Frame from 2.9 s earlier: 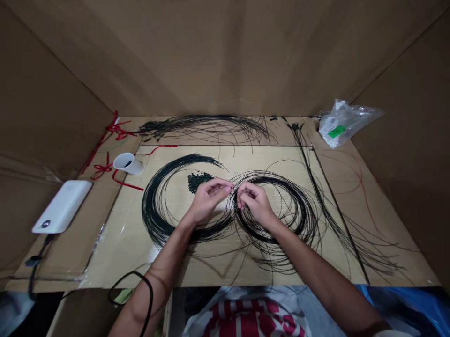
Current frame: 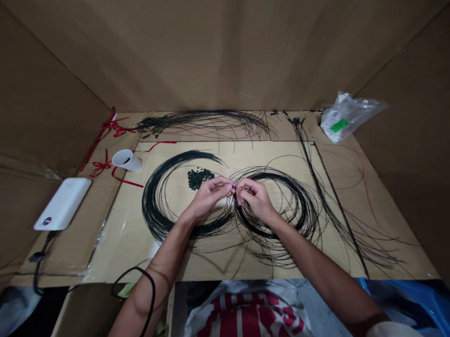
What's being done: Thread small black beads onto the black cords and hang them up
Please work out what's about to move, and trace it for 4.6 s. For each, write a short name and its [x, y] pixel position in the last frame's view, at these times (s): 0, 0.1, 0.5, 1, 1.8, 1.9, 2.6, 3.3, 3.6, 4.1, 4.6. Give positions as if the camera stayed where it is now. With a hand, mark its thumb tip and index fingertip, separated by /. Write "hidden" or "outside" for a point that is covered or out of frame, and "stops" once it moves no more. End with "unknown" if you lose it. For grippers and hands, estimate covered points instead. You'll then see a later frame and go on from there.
left hand: [235, 188]/[234, 186] [234, 189]/[234, 186] [235, 189]/[235, 186] [235, 190]/[235, 188] [235, 190]/[235, 188] [236, 191]/[236, 188] [236, 189]/[233, 188] [228, 180]/[223, 183] [226, 180]/[222, 183] [216, 181]/[218, 179] [227, 182]/[226, 182]

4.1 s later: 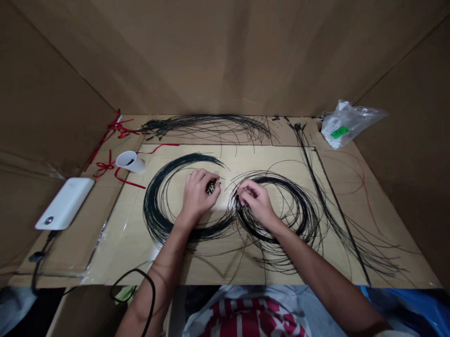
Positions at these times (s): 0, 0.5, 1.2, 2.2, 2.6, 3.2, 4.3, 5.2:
left hand: [218, 184]/[220, 181] [229, 185]/[229, 185] [232, 185]/[232, 182] [233, 187]/[232, 183] [234, 188]/[233, 184] [236, 191]/[234, 185] [237, 192]/[236, 187] [238, 194]/[238, 190]

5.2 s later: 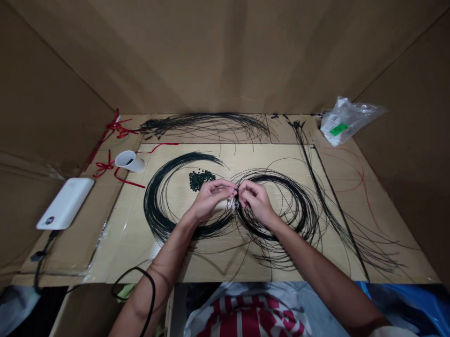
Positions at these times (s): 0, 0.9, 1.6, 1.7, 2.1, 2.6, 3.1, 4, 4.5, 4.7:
left hand: [237, 192]/[237, 189] [236, 190]/[234, 186] [230, 182]/[227, 185] [225, 178]/[222, 183] [229, 183]/[227, 187] [214, 183]/[216, 185] [236, 187]/[233, 184] stops
right hand: [240, 193]/[243, 199] [235, 190]/[237, 197] [234, 189]/[238, 194] [234, 192]/[238, 196] [231, 191]/[234, 192] [235, 188]/[238, 192] [239, 190]/[242, 193] stops

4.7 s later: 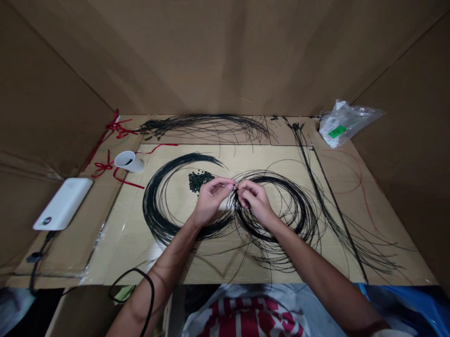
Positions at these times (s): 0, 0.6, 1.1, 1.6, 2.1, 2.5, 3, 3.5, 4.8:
left hand: [235, 188]/[234, 184] [235, 190]/[233, 182] [237, 190]/[233, 183] [234, 190]/[232, 180] [234, 192]/[230, 182] [230, 187]/[225, 177] [229, 189]/[229, 183] [212, 184]/[214, 185] [234, 185]/[232, 182]

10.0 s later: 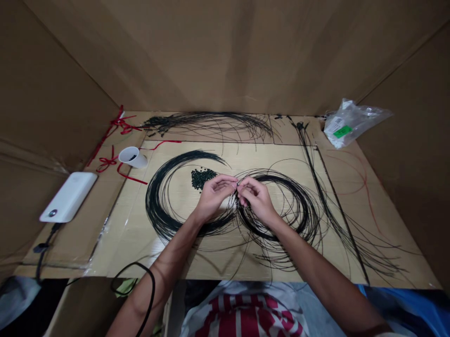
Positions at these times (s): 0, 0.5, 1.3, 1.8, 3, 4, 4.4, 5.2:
left hand: [239, 186]/[237, 182] [239, 186]/[235, 184] [237, 183]/[234, 183] [238, 184]/[235, 183] [230, 187]/[233, 187] [234, 189]/[236, 190] [234, 189]/[237, 191] [230, 186]/[232, 186]

